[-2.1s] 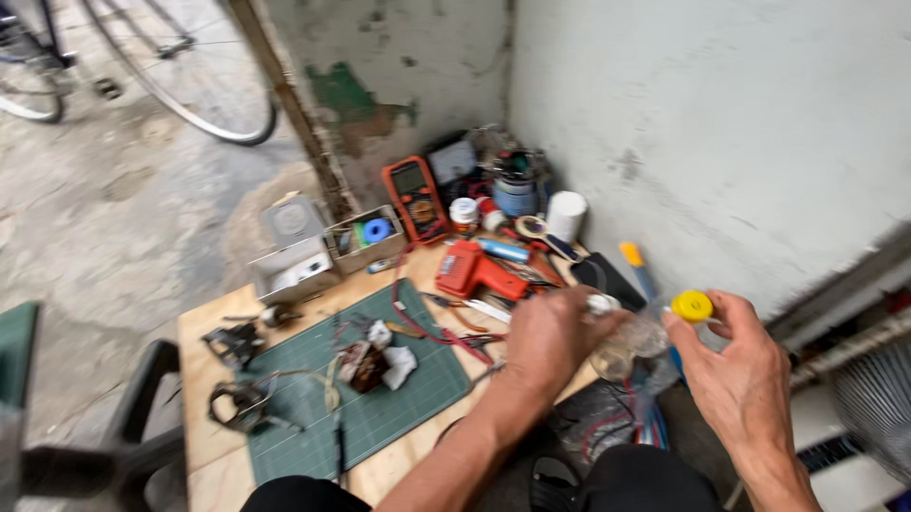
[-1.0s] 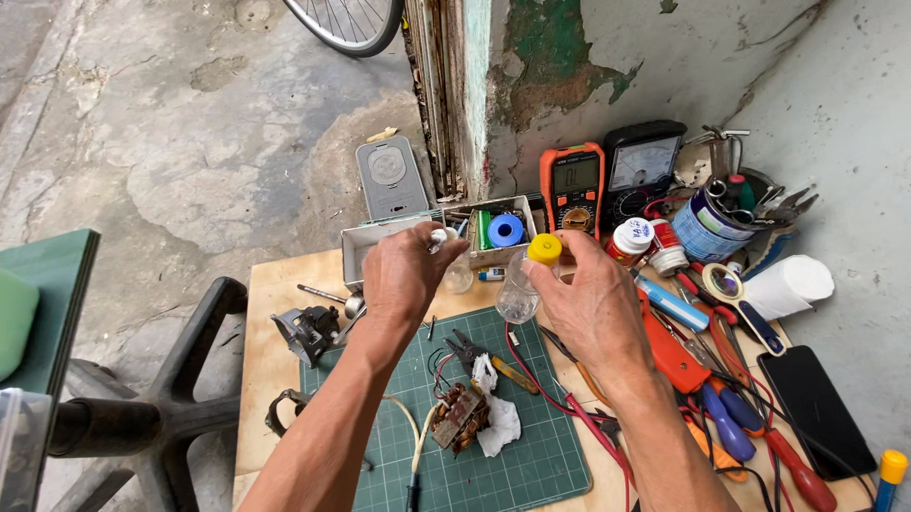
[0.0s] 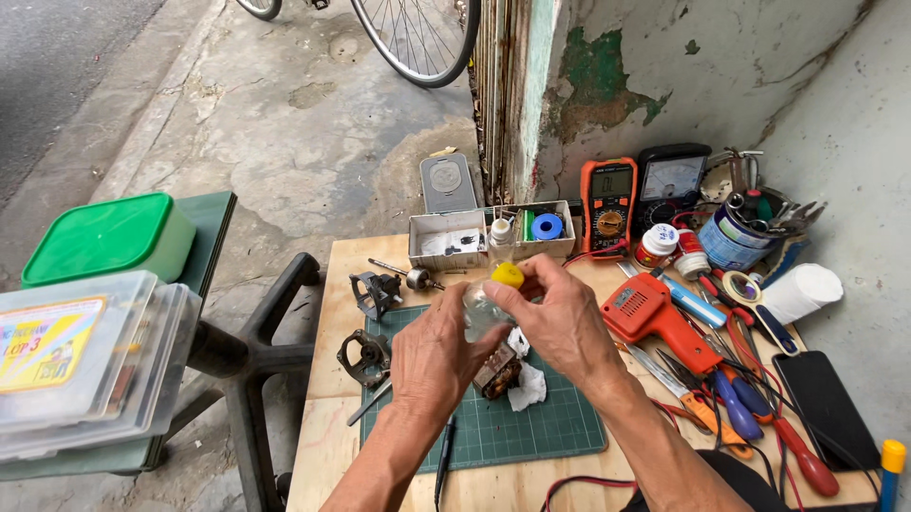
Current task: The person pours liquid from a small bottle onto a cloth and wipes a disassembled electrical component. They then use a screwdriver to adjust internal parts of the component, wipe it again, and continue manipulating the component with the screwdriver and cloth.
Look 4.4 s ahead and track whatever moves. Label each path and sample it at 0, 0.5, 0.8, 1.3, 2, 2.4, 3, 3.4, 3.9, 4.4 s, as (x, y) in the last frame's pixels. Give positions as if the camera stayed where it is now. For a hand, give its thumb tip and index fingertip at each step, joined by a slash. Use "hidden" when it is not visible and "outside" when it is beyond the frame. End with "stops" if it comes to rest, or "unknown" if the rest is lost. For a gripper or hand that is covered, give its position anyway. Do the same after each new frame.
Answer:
clear plastic bottle with yellow neck ring: (484, 306) (478, 330) (456, 374) (461, 347) (458, 350) (457, 348) (463, 346) (453, 334) (424, 291) (413, 289)
yellow bottle cap: (507, 276) (504, 303) (487, 327) (491, 321) (481, 325) (479, 321) (489, 315) (531, 292) (525, 296) (525, 296)
metal tweezers: (370, 402) (370, 402) (370, 402) (370, 402) (370, 402) (370, 402) (370, 402) (370, 402) (401, 384) (432, 366)
left hand: (508, 328)/(468, 293) (496, 355)/(464, 333) (488, 392)/(474, 366) (477, 370)/(450, 344) (470, 379)/(449, 350) (466, 375)/(446, 343) (474, 375)/(452, 341) (472, 357)/(444, 338) (441, 278)/(430, 280) (431, 281)/(417, 279)
right hand: (487, 283)/(507, 283) (485, 304)/(502, 306) (474, 331)/(464, 316) (477, 324)/(498, 337) (463, 340)/(460, 303) (457, 330)/(473, 291) (464, 316)/(476, 322) (523, 304)/(515, 284) (431, 392)/(427, 389) (447, 364)/(441, 340)

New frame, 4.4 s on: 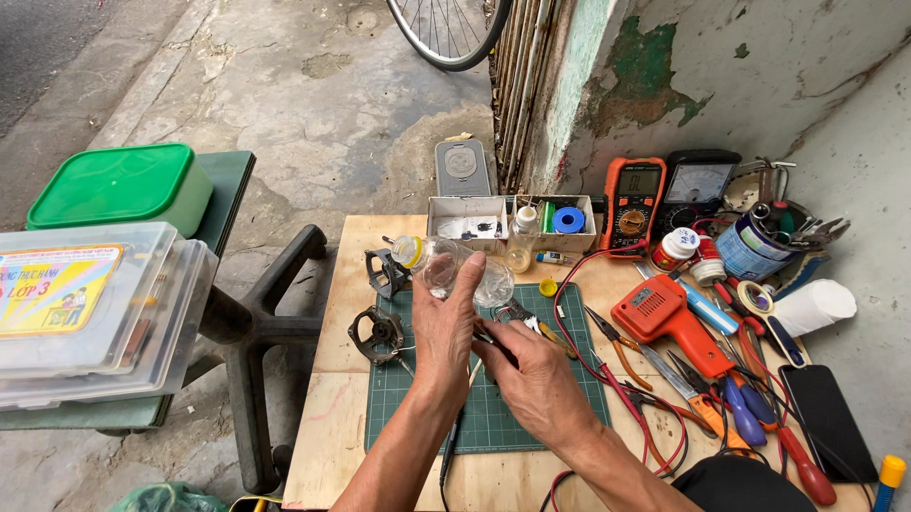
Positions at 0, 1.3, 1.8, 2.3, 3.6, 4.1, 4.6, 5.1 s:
clear plastic bottle with yellow neck ring: (450, 267) (424, 271) (445, 280) (484, 314) (435, 320) (452, 315) stops
metal tweezers: (494, 341) (489, 321) (514, 304) (516, 316) (515, 409) (507, 386) (504, 385) (502, 358)
small white cloth wad: hidden (463, 293) (489, 280) (493, 289) (495, 357) (508, 351) (514, 356) (490, 327)
left hand: (473, 259)/(451, 258) (458, 281)/(426, 261) (458, 302)/(438, 259) (501, 339)/(470, 279) (445, 323)/(417, 325) (459, 321)/(430, 311) (467, 324)/(434, 308) (442, 310)/(447, 308)
right hand: (476, 347)/(470, 322) (502, 338)/(522, 376) (528, 323)/(529, 348) (539, 327)/(525, 333) (550, 374)/(565, 405) (527, 358)/(546, 378) (527, 359)/(540, 380) (535, 355)/(556, 367)

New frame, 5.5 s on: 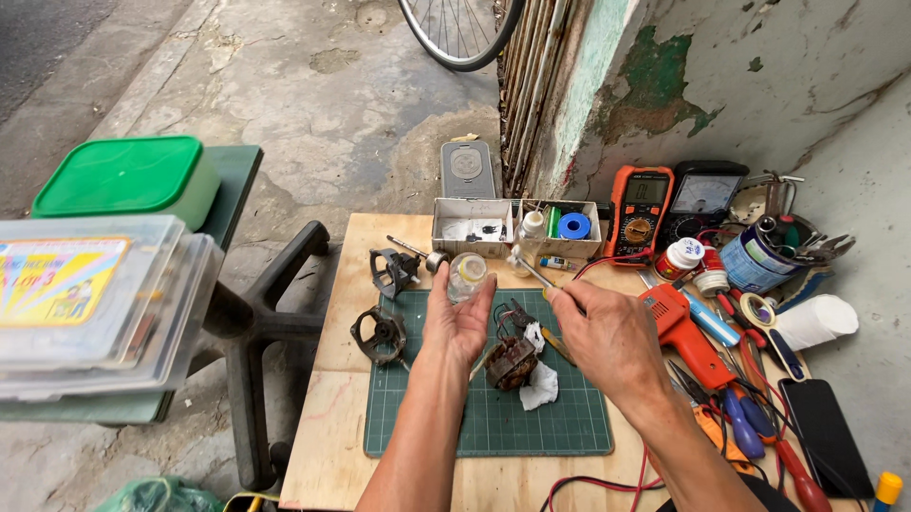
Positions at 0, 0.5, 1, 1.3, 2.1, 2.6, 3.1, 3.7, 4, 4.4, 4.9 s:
clear plastic bottle with yellow neck ring: (465, 277) (493, 257) stops
metal tweezers: (538, 276) (563, 237) (561, 239) (561, 241) (532, 257) (458, 344) (448, 395) (471, 393) stops
small white cloth wad: (514, 256) (544, 216) (538, 222) (539, 220) (512, 241) (430, 329) (420, 386) (443, 379) (446, 373) stops
dark motor end housing with rod: (379, 336) (379, 336) (379, 336) (379, 336) (379, 336) (383, 337) (407, 372) (418, 375) (417, 374) (420, 377) (414, 383)
left hand: (446, 264)/(464, 283) (475, 244)/(494, 255) (482, 242)/(502, 252) (481, 243)/(509, 256) (444, 298)/(447, 295) (366, 330)/(361, 319) (393, 388)/(388, 378) (417, 387)/(410, 367) (417, 381)/(412, 371) (417, 377)/(413, 374) (347, 394)/(355, 405)
right hand: (553, 292)/(562, 319) (576, 255)/(576, 283) (576, 257)/(569, 280) (575, 257)/(570, 282) (548, 273)/(562, 309) (474, 360)/(496, 395) (464, 406)/(487, 427) (487, 401)/(513, 428) (491, 399)/(519, 427) (492, 397)/(514, 422) (486, 397)/(510, 424)

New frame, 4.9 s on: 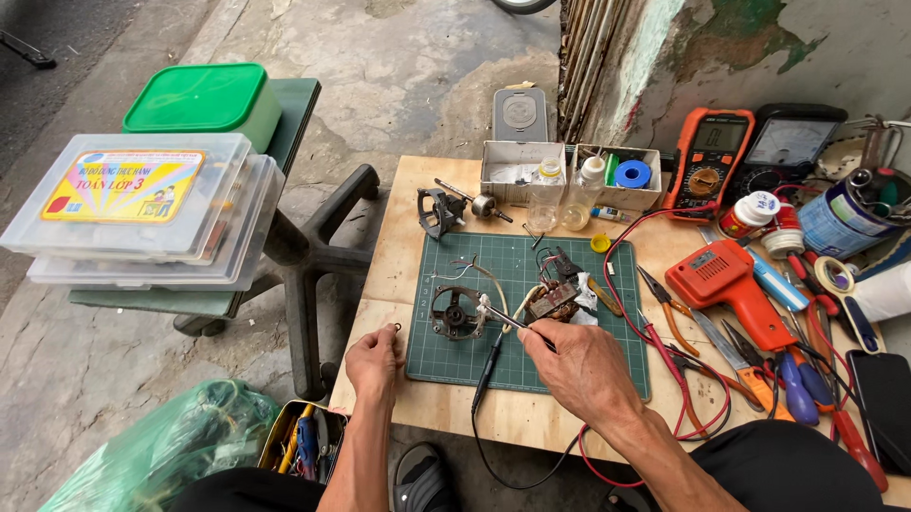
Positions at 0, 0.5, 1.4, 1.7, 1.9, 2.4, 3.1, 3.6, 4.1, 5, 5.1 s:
metal tweezers: (511, 321) (500, 321) (472, 326) (468, 322) (465, 324) hidden hidden hidden hidden hidden hidden
small white cloth wad: (484, 304) (475, 304) (453, 318) (453, 320) (455, 321) (454, 321) hidden hidden hidden hidden hidden
dark motor end housing with rod: (457, 313) (457, 313) (455, 318) (449, 320) (448, 323) (446, 322) (440, 328) (443, 326) (446, 325) (461, 324) (463, 325)
left hand: (392, 325)/(398, 337) (377, 332)/(381, 323) (444, 332)/(426, 309) (449, 336)/(430, 308) (451, 340)/(433, 310) (461, 341)/(434, 311) (461, 343)/(433, 313) (466, 344)/(436, 315) (465, 339)/(439, 318) (474, 340)/(451, 309) (474, 339)/(452, 309)
right hand: (526, 333)/(548, 360) (514, 331)/(540, 359) (482, 333)/(497, 353) (491, 335)/(501, 351) (484, 332)/(495, 351) (488, 334)/(475, 325) (483, 324)/(484, 335) (481, 328)/(480, 335) (477, 334)/(476, 313) (480, 326)/(489, 349) (485, 332)/(488, 355)

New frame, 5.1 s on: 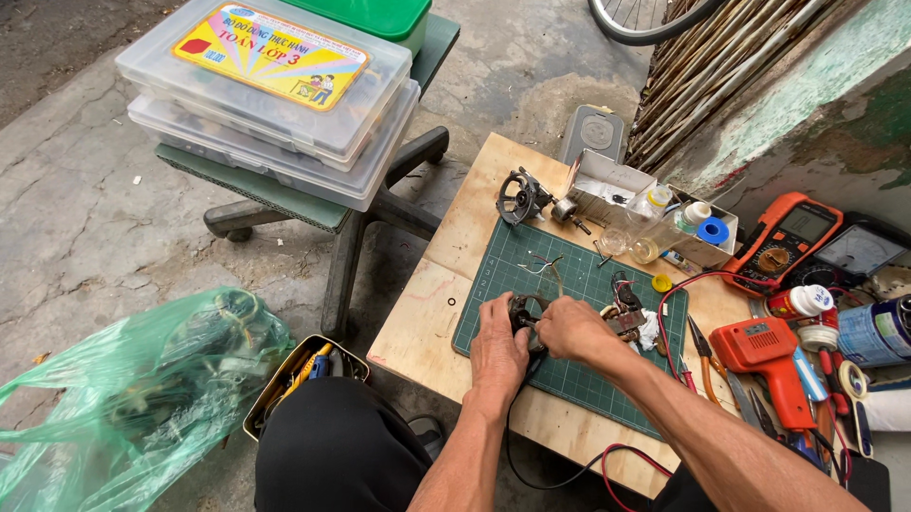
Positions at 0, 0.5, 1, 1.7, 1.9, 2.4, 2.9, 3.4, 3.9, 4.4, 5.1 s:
metal tweezers: hidden hidden hidden (541, 328) (540, 328) (537, 324) (552, 322) (569, 321) (557, 368) (515, 339) (544, 340)
small white cloth wad: hidden hidden hidden (526, 322) (527, 323) hidden hidden hidden hidden (500, 326) (534, 325)
dark motor end housing with rod: (525, 314) (523, 310) (524, 312) (527, 318) (527, 318) (524, 318) (521, 311) (526, 311) (524, 295) (486, 283) (478, 288)
left hand: (526, 331)/(513, 295) (523, 333)/(512, 297) (526, 333)/(509, 296) (525, 335)/(506, 296) (525, 334)/(507, 296) (524, 333)/(508, 295) (525, 331)/(508, 293) (528, 328)/(501, 288) (507, 266)/(500, 291) (470, 287)/(474, 293) (470, 298)/(490, 297)
right hand: (545, 328)/(541, 351) (545, 336)/(540, 328) (540, 333)/(552, 350) (556, 337)/(564, 360) (552, 336)/(561, 357) (554, 329)/(562, 353) (536, 328)/(540, 338) (585, 335)/(593, 347) (565, 383)/(557, 395) (520, 356)/(516, 346) (552, 360)/(546, 370)

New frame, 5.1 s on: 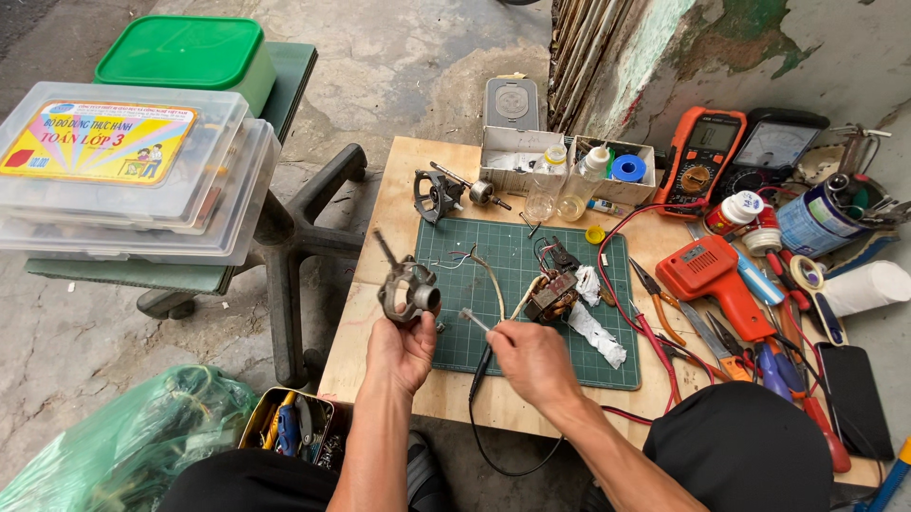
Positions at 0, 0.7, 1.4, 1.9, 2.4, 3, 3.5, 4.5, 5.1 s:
metal tweezers: (481, 324) (484, 311) (507, 332) (488, 333) (498, 331) (512, 269) (510, 260) (500, 345) (476, 365)
small white cloth wad: (467, 313) (467, 301) (473, 325) (473, 323) (482, 320) (494, 252) (492, 241) (475, 329) (445, 354)
dark motor end housing with rod: (408, 293) (454, 315) (431, 288) (430, 287) (435, 281) (455, 279) stops
gray metal motor end housing: (437, 193) (437, 193) (437, 193) (437, 193) (437, 193) (436, 192) (421, 177) (446, 340) (448, 347)
left hand: (406, 304)/(426, 297) (435, 320)/(430, 307) (411, 295)/(404, 288) (415, 291)/(406, 279) (419, 288)/(409, 277) (449, 204)/(408, 156) (446, 181)/(408, 155) (390, 353)/(462, 340) (390, 352)/(451, 346)
right hand: (492, 342)/(491, 353) (495, 322)/(500, 334) (510, 353)/(514, 342) (497, 348)/(502, 344) (514, 342)/(519, 351) (528, 291)/(528, 300) (520, 275)/(520, 286) (521, 367)/(526, 379) (503, 379)/(520, 397)

